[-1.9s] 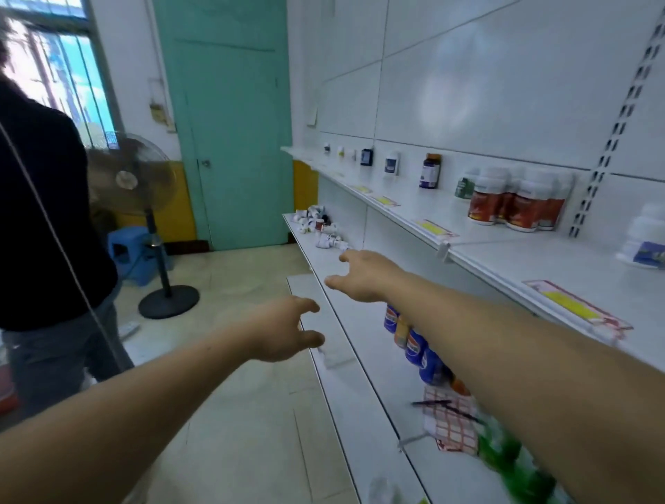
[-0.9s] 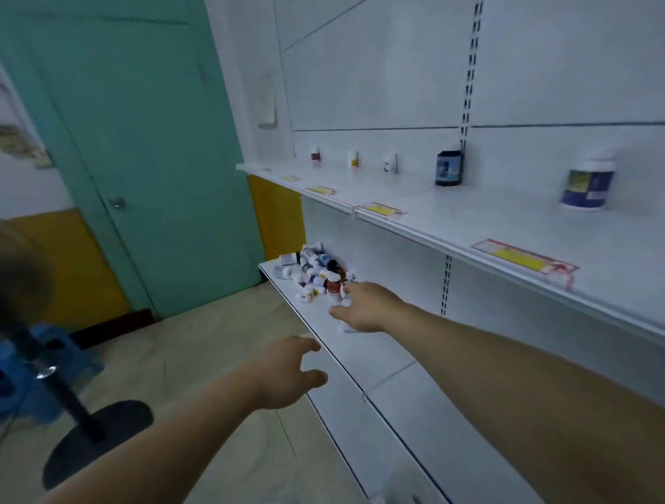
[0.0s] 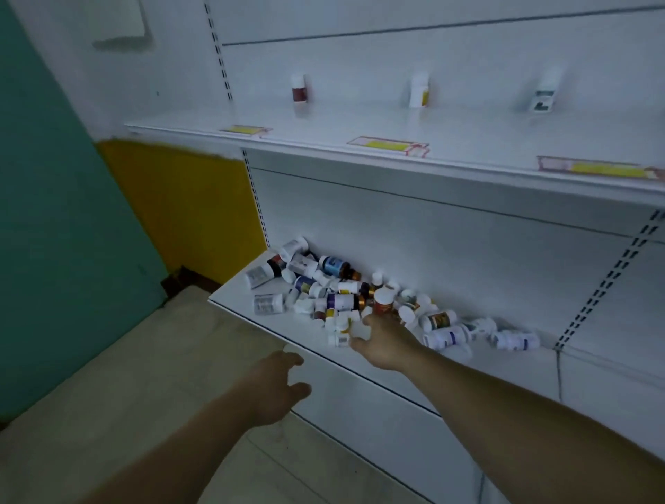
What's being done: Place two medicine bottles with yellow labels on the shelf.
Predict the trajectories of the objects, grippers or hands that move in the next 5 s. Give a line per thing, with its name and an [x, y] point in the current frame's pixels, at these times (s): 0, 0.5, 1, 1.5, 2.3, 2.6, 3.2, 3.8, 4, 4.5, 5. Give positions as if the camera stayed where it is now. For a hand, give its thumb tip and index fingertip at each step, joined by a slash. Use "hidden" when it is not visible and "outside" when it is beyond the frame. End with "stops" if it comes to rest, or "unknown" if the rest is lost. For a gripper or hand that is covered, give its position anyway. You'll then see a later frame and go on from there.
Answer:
small white bottle with yellow label: hidden [340, 315] [346, 313] [221, 216] [300, 86] [357, 102] [408, 96] [417, 92] [417, 93] [420, 88] [417, 87]
small white bottle with yellow label: [339, 340] [339, 340] [354, 333] [281, 247] [359, 56] [420, 63] [443, 92] [444, 87] stops
left hand: [311, 381]/[303, 353] [322, 322]/[334, 307] [345, 311]/[348, 300] [227, 197]/[250, 192] [306, 100]/[315, 44] [362, 114]/[372, 75] [410, 104]/[414, 83] [419, 100]/[429, 69] [419, 99]/[430, 69] [425, 102]/[430, 65] [408, 87]/[404, 63]
right hand: [349, 338]/[365, 324] [340, 340]/[352, 333] [355, 336]/[365, 334] [293, 240]/[292, 234] [368, 45]/[348, 34] [413, 54]/[416, 45] [439, 92]/[451, 74] [442, 88]/[452, 70] [440, 88]/[451, 70] [440, 86]/[450, 71] [439, 56]/[454, 34]

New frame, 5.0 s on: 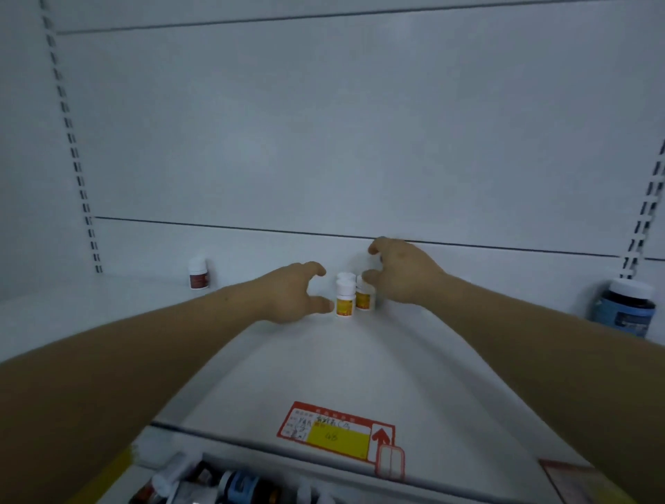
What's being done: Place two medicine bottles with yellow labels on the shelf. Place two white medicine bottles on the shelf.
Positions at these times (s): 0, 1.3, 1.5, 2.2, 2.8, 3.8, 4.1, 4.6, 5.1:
left hand: [336, 303]/[326, 270] outside outside outside outside outside/[126, 490] outside outside unknown
right hand: [361, 270]/[370, 248] outside outside outside outside/[25, 497] unknown

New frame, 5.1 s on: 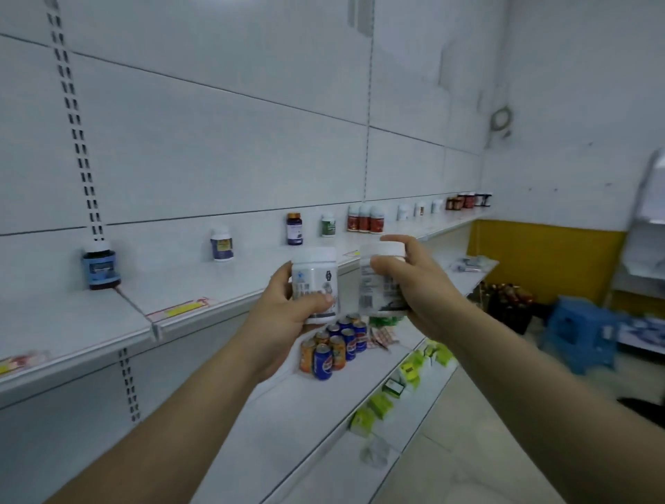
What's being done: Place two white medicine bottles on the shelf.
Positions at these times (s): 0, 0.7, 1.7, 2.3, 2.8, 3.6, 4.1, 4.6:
wide white bottle with gray label: [315, 285] [452, 238] [497, 215] [484, 205] [463, 205] [450, 205] stops
wide white bottle with gray label: [382, 279] [487, 236] [512, 212] [496, 202] [473, 200] [448, 203] stops
left hand: [330, 297]/[319, 263] [455, 247]/[451, 218] [498, 220]/[492, 201] [485, 207]/[480, 195] [465, 207]/[455, 198] [449, 210]/[446, 204] [448, 209]/[438, 201] [455, 204]/[444, 198]
right hand: [366, 259]/[375, 239] [483, 224]/[484, 217] [510, 204]/[510, 204] [493, 196]/[493, 195] [464, 199]/[464, 195] [441, 206]/[437, 199] [441, 207]/[435, 199] [447, 194]/[438, 189]

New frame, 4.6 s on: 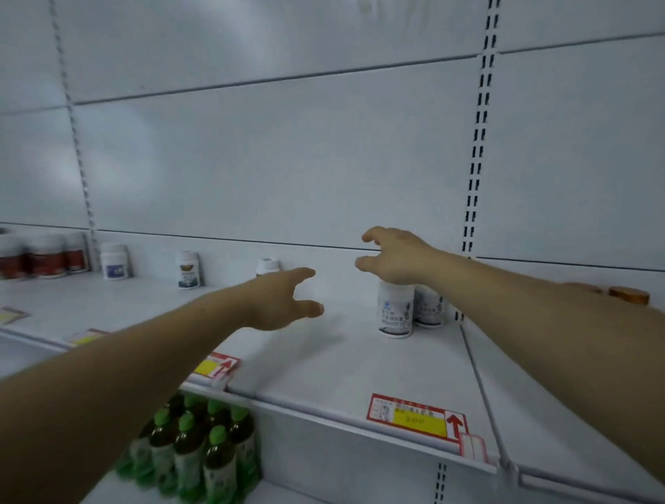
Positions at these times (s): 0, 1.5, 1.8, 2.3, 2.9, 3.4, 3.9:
left hand: [325, 304]/[313, 266] outside outside outside outside outside outside
right hand: [354, 258]/[361, 235] outside outside outside outside outside outside

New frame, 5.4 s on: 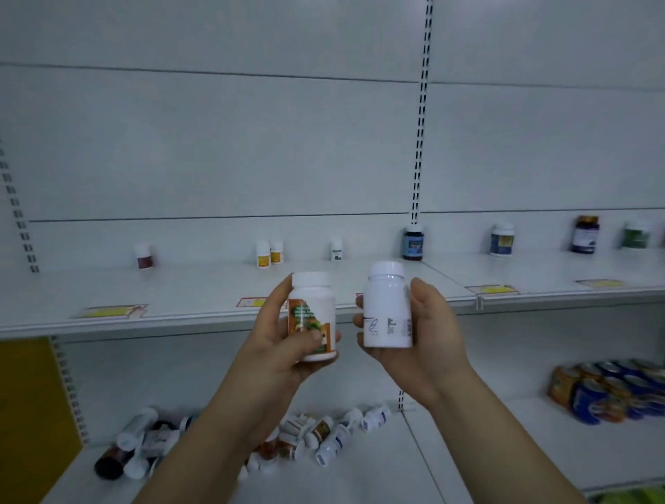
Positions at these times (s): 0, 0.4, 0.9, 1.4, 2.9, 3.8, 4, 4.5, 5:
white bottle with orange and green label: [313, 316] [366, 303] [364, 294] [564, 313] outside outside outside outside outside
white bottle with blue-marked label: [387, 304] [428, 285] [424, 275] [660, 311] outside outside outside outside outside
left hand: [323, 340]/[306, 276] [365, 320]/[364, 266] [365, 312]/[364, 263] [557, 327]/[568, 282] outside outside outside outside outside
right hand: [397, 286]/[363, 286] [425, 274]/[406, 265] [412, 262]/[410, 251] [634, 281]/[632, 275] outside outside outside outside outside

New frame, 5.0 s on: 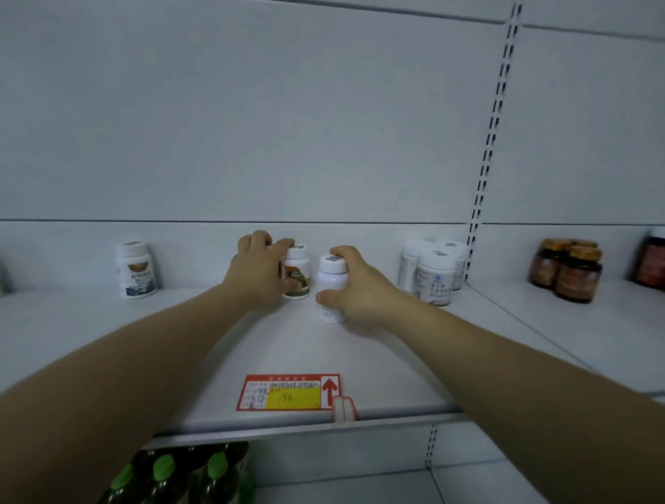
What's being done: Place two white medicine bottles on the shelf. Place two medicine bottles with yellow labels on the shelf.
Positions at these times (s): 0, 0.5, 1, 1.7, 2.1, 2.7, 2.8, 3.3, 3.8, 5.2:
white bottle with blue-marked label: [332, 288] [328, 289] [308, 293] [183, 281] outside outside outside outside outside hidden
left hand: [300, 281]/[289, 237] [297, 280]/[276, 229] [271, 309]/[253, 254] [154, 346]/[143, 319] outside outside outside outside outside unknown
right hand: [316, 293]/[328, 249] [316, 290]/[331, 250] [300, 292]/[316, 250] [186, 268]/[202, 226] outside outside outside/[1, 243] outside/[9, 225] outside unknown

